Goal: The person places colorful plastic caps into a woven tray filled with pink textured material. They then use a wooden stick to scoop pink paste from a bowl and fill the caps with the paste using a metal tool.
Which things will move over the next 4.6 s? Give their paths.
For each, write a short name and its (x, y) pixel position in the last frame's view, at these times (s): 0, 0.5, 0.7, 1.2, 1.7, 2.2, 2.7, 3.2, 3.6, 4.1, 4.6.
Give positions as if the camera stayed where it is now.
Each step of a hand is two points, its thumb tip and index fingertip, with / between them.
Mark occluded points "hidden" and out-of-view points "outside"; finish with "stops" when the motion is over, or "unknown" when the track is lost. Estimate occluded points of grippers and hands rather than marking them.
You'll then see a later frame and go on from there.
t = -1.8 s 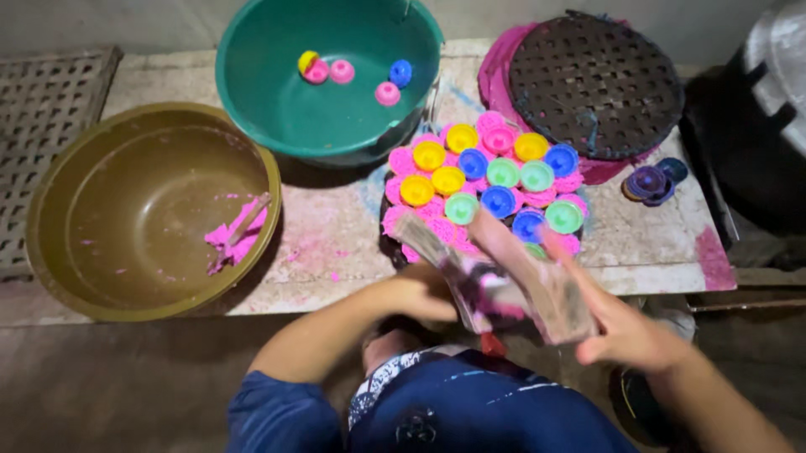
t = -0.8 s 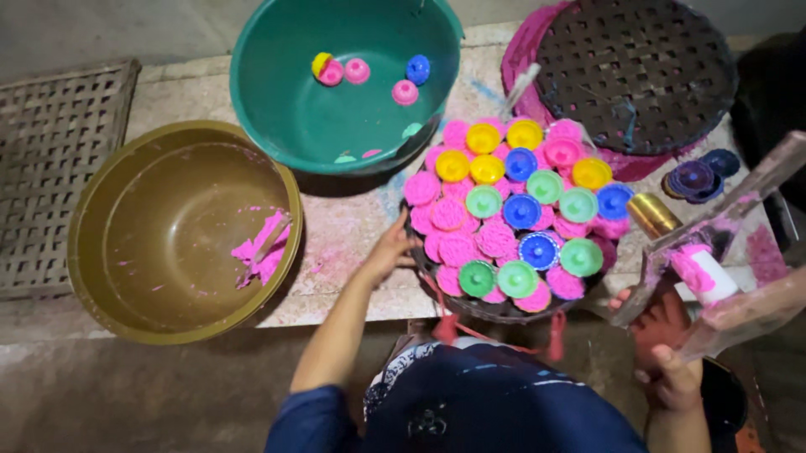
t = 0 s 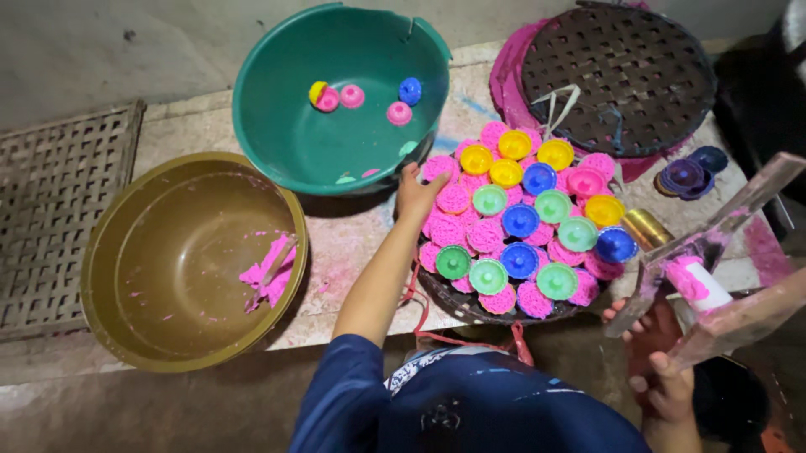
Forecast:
wooden dough press with brass barrel: (693, 279) (705, 296) (710, 297) (688, 279) (504, 287) (468, 219) (457, 217) (457, 213) (464, 211) (482, 217) (506, 211)
left hand: (449, 177)/(414, 163) (463, 178)/(435, 155) (461, 185)/(436, 156) (433, 161)/(425, 152) (384, 184)/(443, 146) (367, 161)/(382, 151) (355, 156)/(369, 155) (362, 146)/(377, 145) (369, 142)/(386, 140) (421, 190)/(442, 200) (414, 197)/(418, 163)
right hand: (656, 360)/(646, 291) (665, 369)/(659, 305) (669, 367)/(660, 309) (649, 352)/(646, 296) (566, 287)/(521, 313) (524, 219)/(512, 250) (499, 235)/(513, 268) (496, 226)/(510, 262) (505, 222)/(524, 259) (520, 232)/(520, 252) (557, 233)/(543, 270)

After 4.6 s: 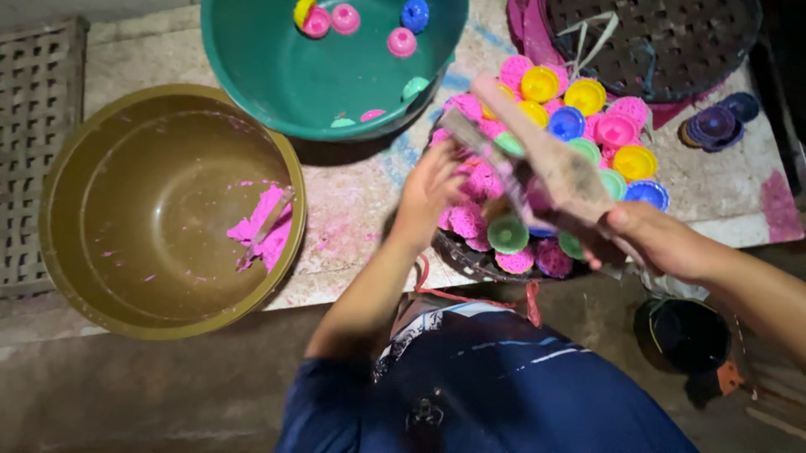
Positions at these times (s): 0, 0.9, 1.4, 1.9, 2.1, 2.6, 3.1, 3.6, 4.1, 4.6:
wooden dough press with brass barrel: (552, 182) (536, 205) (539, 204) (553, 203) (558, 195) (584, 187) (652, 225) (706, 251) (715, 257) (719, 241)
left hand: (465, 169)/(459, 124) (431, 122)/(452, 143) (441, 123)/(457, 143) (455, 120)/(467, 140) (456, 115)/(474, 134) (493, 229)/(504, 193) (506, 236)/(510, 218) (500, 270)/(515, 256) (509, 279)/(517, 271) (524, 246)/(532, 232)
right hand: (614, 212)/(586, 247) (577, 225)/(577, 253) (579, 219)/(584, 248) (598, 216)/(591, 233) (604, 211)/(611, 235) (631, 218)/(622, 240) (694, 288)/(630, 273) (728, 309)/(670, 286) (731, 315)/(681, 286) (736, 295)/(684, 273)

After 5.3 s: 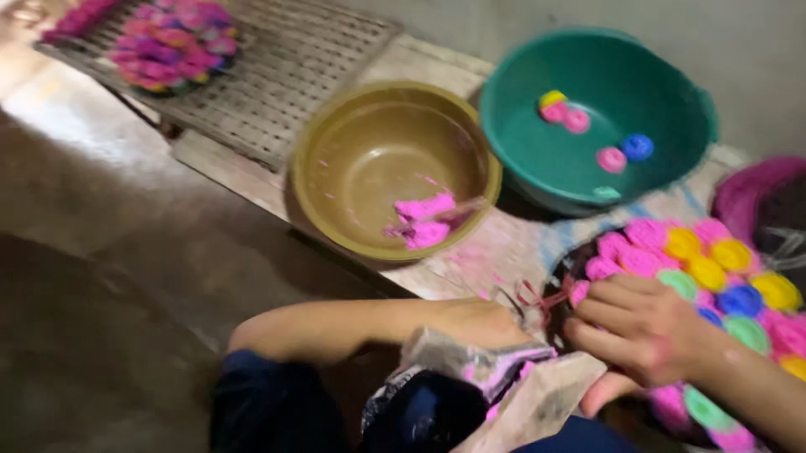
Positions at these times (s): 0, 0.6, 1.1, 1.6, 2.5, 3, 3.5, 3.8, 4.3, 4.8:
wooden dough press with brass barrel: (510, 384) (324, 176) (325, 179) (338, 193) (331, 162) (382, 172) (375, 153) (376, 150) (343, 111) (332, 97)
wooden scooping stick: (441, 216) (441, 216) (414, 183) (423, 203) (410, 217) (404, 182) (410, 159) (415, 165) (402, 180) (432, 198)
left hand: (518, 366)/(556, 349) (285, 190)/(317, 190) (342, 193)/(341, 184) (314, 187)/(326, 175) (346, 157)/(321, 141) (379, 191)/(382, 156) (376, 172)/(379, 124) (373, 158)/(378, 131) (358, 126)/(329, 86) (350, 114)/(343, 101)
right hand: (584, 414)/(571, 335) (465, 173)/(450, 153) (428, 191)/(415, 173) (436, 213)/(439, 211) (421, 217)/(426, 215) (407, 180)/(419, 175) (446, 167)/(438, 155) (424, 172)/(418, 158) (415, 188)/(407, 166) (461, 215)/(440, 186)

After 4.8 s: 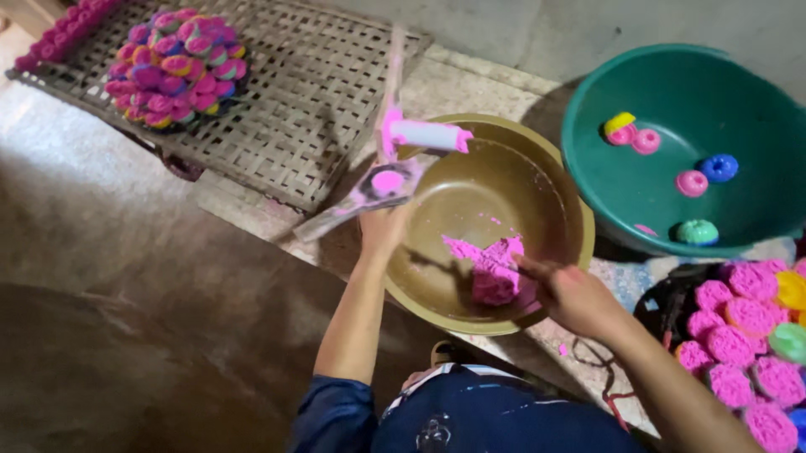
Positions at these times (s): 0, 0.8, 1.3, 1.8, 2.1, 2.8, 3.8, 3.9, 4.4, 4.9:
wooden dough press with brass barrel: (394, 166) outside outside outside outside outside outside outside outside outside
wooden scooping stick: (497, 257) (441, 225) stops
left hand: (417, 186)/(405, 168) outside outside outside (789, 432)/(799, 433) outside outside outside outside outside
right hand: (546, 293)/(517, 256) outside outside outside outside outside outside outside outside outside

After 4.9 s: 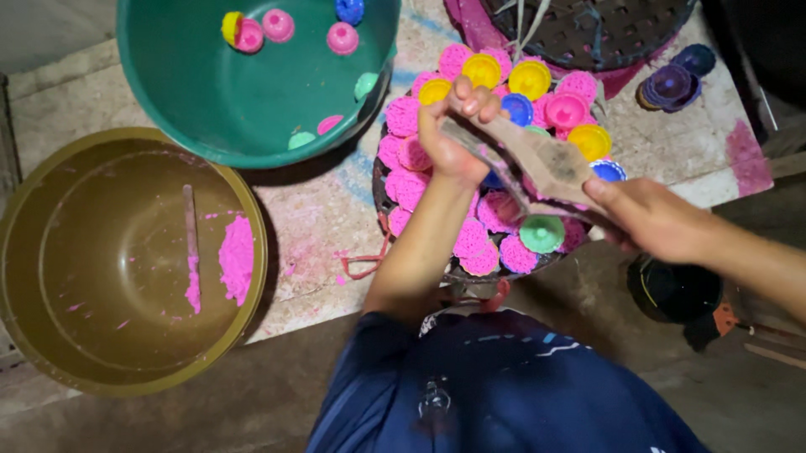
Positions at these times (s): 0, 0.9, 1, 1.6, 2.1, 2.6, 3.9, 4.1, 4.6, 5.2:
wooden dough press with brass barrel: (544, 174) (572, 148) (589, 139) (529, 141) (510, 138) (522, 127) (509, 444) outside (89, 352) (85, 369)
left hand: (434, 97)/(456, 96) (494, 188)/(497, 144) (493, 205)/(497, 157) (429, 74)/(445, 93) (419, 68)/(429, 91) (430, 59)/(443, 74) (497, 446)/(510, 405) outside/(403, 421) (133, 398)/(129, 370) (73, 373)/(59, 343)
right hand: (585, 184)/(602, 234) (631, 182)/(621, 216) (646, 172)/(627, 211) (573, 151)/(582, 185) (545, 156)/(556, 165) (559, 147)/(578, 163) outside/(554, 399) outside/(480, 413) (48, 259)/outside (192, 245)/(198, 239)

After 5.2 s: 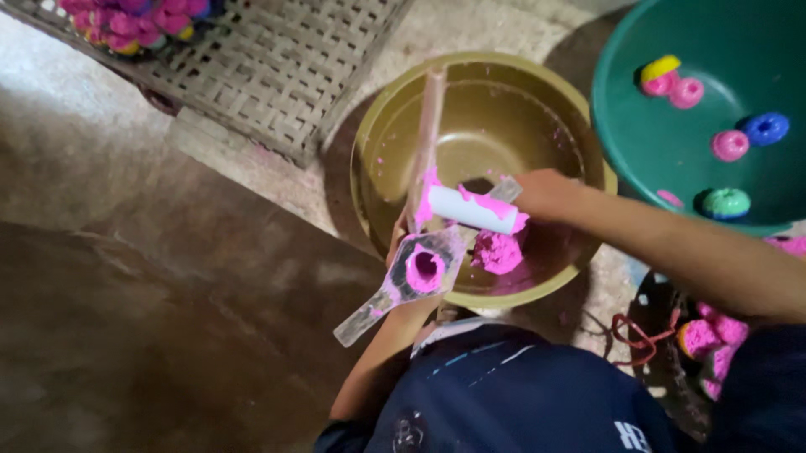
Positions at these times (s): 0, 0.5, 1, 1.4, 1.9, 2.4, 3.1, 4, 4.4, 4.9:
wooden dough press with brass barrel: (431, 242) (437, 242) (460, 228) (516, 236) (532, 231) (520, 220) (486, 165) (747, 377) outside outside
wooden scooping stick: hidden (511, 263) (574, 272) (545, 257) (555, 249) (560, 246) (548, 192) (546, 245) stops
left hand: (430, 239)/(427, 206) (455, 236)/(411, 208) (479, 239)/(453, 201) (516, 258)/(523, 212) (522, 254)/(529, 197) (514, 231)/(514, 175) (502, 201)/(480, 163) (664, 385)/(688, 361) outside outside
right hand: (514, 208)/(513, 205) (539, 283)/(537, 274) (626, 286)/(599, 269) (571, 276)/(565, 264) (581, 274)/(581, 265) (598, 274)/(592, 257) (572, 240)/(564, 207) outside outside outside

